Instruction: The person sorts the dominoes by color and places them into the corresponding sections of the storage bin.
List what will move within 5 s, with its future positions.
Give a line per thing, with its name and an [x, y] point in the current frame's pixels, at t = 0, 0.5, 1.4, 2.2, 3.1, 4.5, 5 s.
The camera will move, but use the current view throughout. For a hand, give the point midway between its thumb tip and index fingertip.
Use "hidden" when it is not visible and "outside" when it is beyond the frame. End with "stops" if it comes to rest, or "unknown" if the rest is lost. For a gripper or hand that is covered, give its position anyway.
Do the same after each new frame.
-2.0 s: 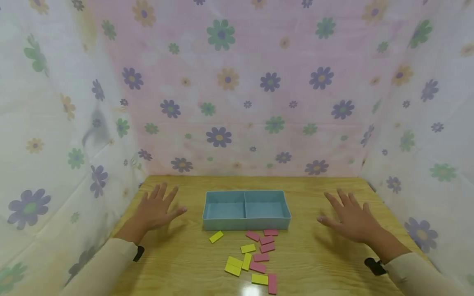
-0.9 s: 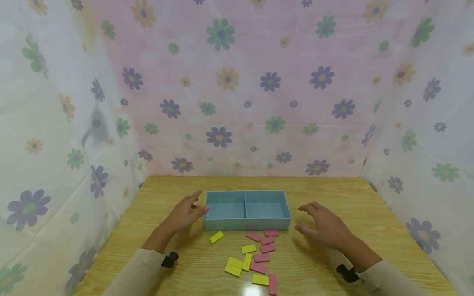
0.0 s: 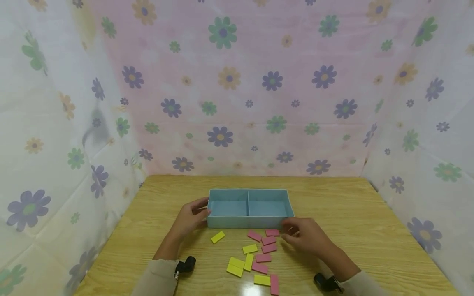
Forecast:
pink domino: [273, 233] [270, 236] [271, 240] [270, 241] [271, 235] [246, 204] [233, 201]
right hand: [285, 233] [276, 238] [274, 242] [276, 244] [274, 232] [252, 200] [238, 197]

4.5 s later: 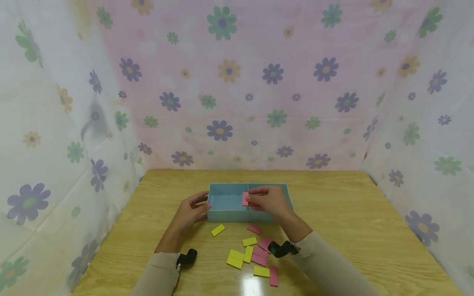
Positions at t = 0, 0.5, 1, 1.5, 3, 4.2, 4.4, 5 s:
pink domino: [246, 198] [233, 195] [224, 195] [222, 197] [216, 201] [212, 205] stops
right hand: [252, 195] [238, 191] [229, 192] [226, 195] [218, 196] [220, 195] [220, 195] [228, 189]

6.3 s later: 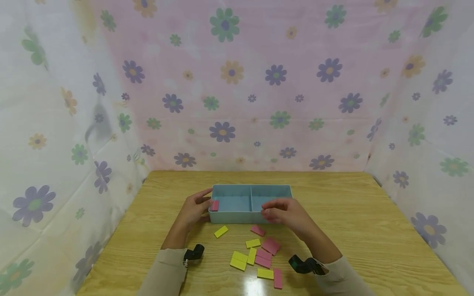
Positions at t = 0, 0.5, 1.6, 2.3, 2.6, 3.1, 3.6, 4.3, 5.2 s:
pink domino: [272, 243] [272, 243] [271, 244] [270, 243] [270, 243] [271, 242] [271, 239] [269, 229] [256, 212]
right hand: [269, 209] [275, 227] [274, 242] [275, 244] [275, 244] [275, 243] [275, 237] [273, 226] [260, 209]

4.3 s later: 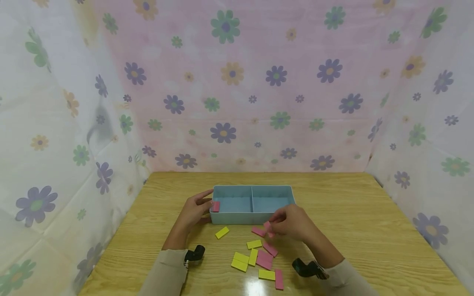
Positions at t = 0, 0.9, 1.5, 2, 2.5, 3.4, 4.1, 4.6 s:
pink domino: [270, 229] [257, 213] [248, 205] [241, 202] [233, 198] [225, 199] [222, 203] [223, 206]
right hand: [274, 227] [261, 210] [252, 202] [245, 199] [236, 196] [229, 199] [228, 202] [230, 205]

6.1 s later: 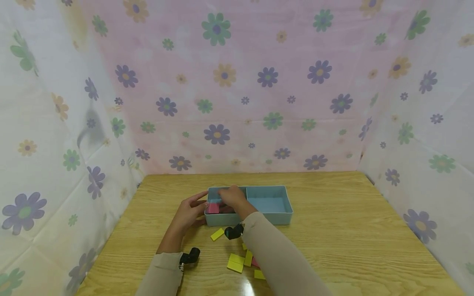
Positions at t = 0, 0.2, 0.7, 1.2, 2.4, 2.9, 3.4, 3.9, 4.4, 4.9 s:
pink domino: hidden hidden hidden [253, 233] [253, 233] [253, 233] [254, 234] [260, 235] stops
right hand: [225, 195] [224, 195] [222, 193] [227, 192] [254, 216] [256, 226] [256, 233] [263, 237] [271, 237] [268, 239]

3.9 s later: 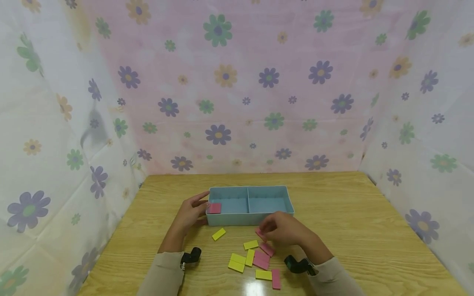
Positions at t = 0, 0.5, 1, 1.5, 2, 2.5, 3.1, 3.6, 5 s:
pink domino: [261, 234] [264, 235] [264, 235] [266, 234] [270, 236] [269, 237] [269, 237] [267, 237] [250, 208]
right hand: [264, 236] [272, 237] [269, 238] [270, 238] [273, 238] [273, 237] [273, 236] [271, 234] [254, 204]

